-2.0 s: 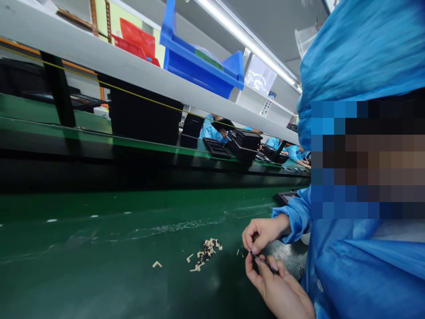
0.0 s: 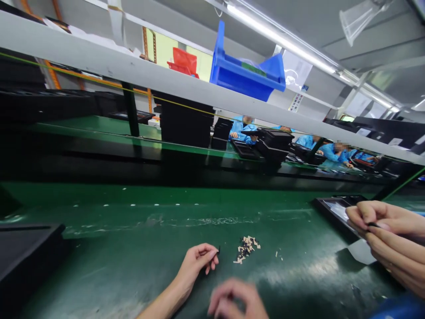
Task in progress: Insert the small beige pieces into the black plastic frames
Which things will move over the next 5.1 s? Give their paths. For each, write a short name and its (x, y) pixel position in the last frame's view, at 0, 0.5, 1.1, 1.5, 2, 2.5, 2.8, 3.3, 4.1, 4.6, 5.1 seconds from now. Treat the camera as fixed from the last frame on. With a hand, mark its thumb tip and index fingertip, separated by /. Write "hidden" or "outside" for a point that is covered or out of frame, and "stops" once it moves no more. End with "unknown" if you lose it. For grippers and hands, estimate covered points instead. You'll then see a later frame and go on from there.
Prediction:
left hand: (218, 251)/(218, 256) (213, 245)/(213, 250) (213, 245)/(213, 256) (214, 248)/(215, 259) (215, 251)/(217, 260) (214, 257)/(217, 263) (213, 256)/(217, 262) (215, 253)/(217, 262) (213, 253)/(213, 258) (216, 254)/(214, 265) (214, 254)/(216, 262)
right hand: (227, 263)/(225, 258) (216, 249)/(216, 250) (219, 248)/(218, 250) (216, 249)/(216, 254) (218, 252)/(214, 252) (217, 256)/(212, 257) (218, 255)/(212, 258) (221, 251)/(217, 257) stops

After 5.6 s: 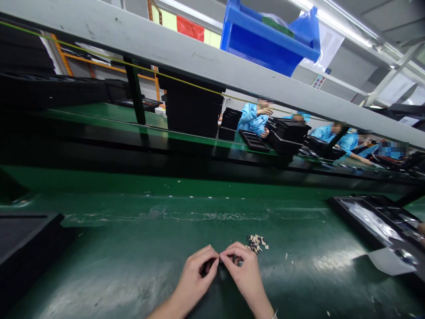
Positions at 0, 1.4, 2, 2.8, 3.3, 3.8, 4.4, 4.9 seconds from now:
small black adhesive piece with beige backing: (219, 256) (217, 251) (215, 259) hidden hidden (230, 245) (241, 245) (235, 247)
black plastic frame: hidden hidden hidden hidden hidden (201, 216) (222, 260) (219, 265)
left hand: (219, 258)/(221, 268) (216, 247)/(215, 258) (217, 252)/(214, 262) (154, 174)/(148, 167) (161, 170)/(159, 168) (204, 211)/(197, 212) (222, 247)/(226, 240) (228, 256)/(222, 249)
right hand: (223, 255)/(219, 260) (231, 250)/(224, 253) (221, 260)/(218, 263) unknown

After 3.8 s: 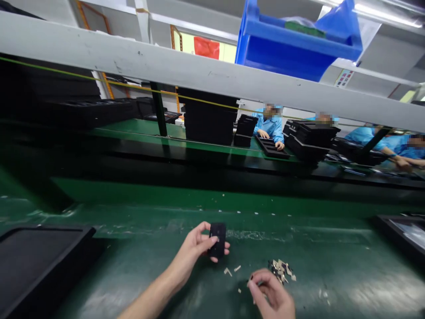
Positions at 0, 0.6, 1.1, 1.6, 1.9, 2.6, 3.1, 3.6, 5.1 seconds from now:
small black adhesive piece with beige backing: (251, 278) (263, 281) (257, 283) (252, 286) (253, 287) (251, 285) stops
black plastic frame: (217, 240) (242, 301) (239, 306) (240, 310) stops
left hand: (220, 235)/(213, 233) (242, 283)/(246, 272) (249, 297)/(241, 282) (249, 302)/(241, 299) (248, 302)/(242, 298) (249, 302)/(241, 295) (246, 301)/(242, 298) stops
right hand: (253, 281)/(253, 286) (263, 283)/(263, 288) (256, 286)/(260, 294) (252, 290)/(255, 299) (251, 291)/(255, 300) (250, 288)/(254, 299) stops

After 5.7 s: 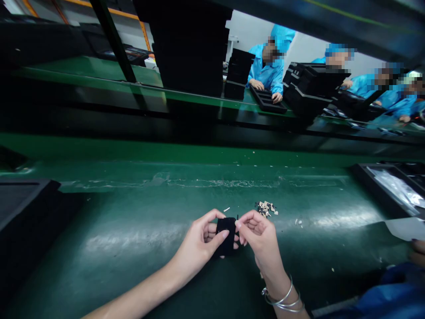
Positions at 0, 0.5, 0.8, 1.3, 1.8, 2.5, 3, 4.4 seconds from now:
small black adhesive piece with beige backing: (237, 218) (238, 218) (239, 219) (240, 220) (236, 223) (232, 226) (231, 228) (228, 231)
black plastic frame: (225, 237) (226, 237) (226, 237) (227, 240) (224, 242) (220, 243) (220, 245) (221, 247)
left hand: (234, 230)/(227, 226) (235, 230)/(227, 225) (233, 229)/(229, 225) (233, 230)/(231, 229) (231, 226)/(233, 229) (228, 225)/(240, 241) (226, 220)/(239, 251) (227, 224)/(240, 252)
right hand: (236, 221)/(239, 227) (236, 220)/(240, 224) (242, 219)/(241, 225) (240, 222)/(242, 228) (238, 224)/(238, 229) (232, 229)/(230, 232) (231, 229)/(232, 235) (232, 233)/(232, 241)

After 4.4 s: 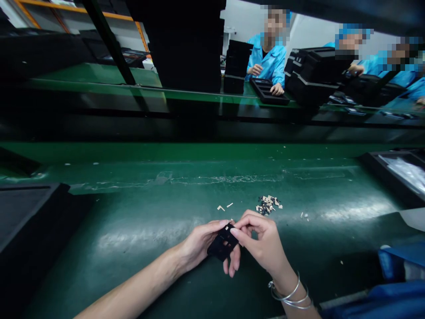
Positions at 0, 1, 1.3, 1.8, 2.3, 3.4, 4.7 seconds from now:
black plastic frame: (223, 242) (222, 238) (224, 238) (229, 243) (234, 237) (232, 231) (223, 249)
left hand: (229, 219)/(242, 246) (232, 223)/(240, 244) (233, 225)/(241, 245) (234, 226)/(243, 226) (236, 232)/(243, 215) (235, 231)/(237, 214) (241, 240)/(247, 242)
right hand: (234, 228)/(234, 236) (232, 232)/(232, 240) (231, 234)/(231, 243) (240, 223)/(237, 226) (239, 228)/(237, 231) (239, 226)/(235, 230) (236, 227)/(239, 230)

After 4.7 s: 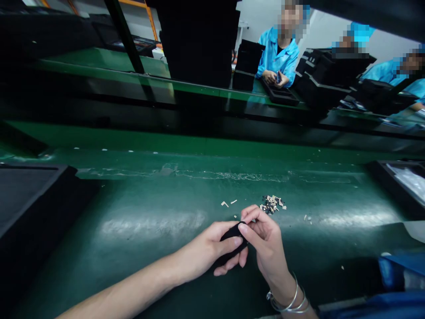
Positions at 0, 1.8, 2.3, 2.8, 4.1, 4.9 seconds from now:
black plastic frame: (229, 245) (223, 206) (223, 204) (217, 208) (228, 233) (229, 233)
black tweezers: hidden hidden hidden (185, 292) (265, 221) (265, 228)
left hand: (249, 237)/(253, 240) (226, 210)/(233, 207) (225, 209)/(231, 206) (225, 207)/(221, 203) (238, 229)/(244, 228) (237, 230)/(244, 228)

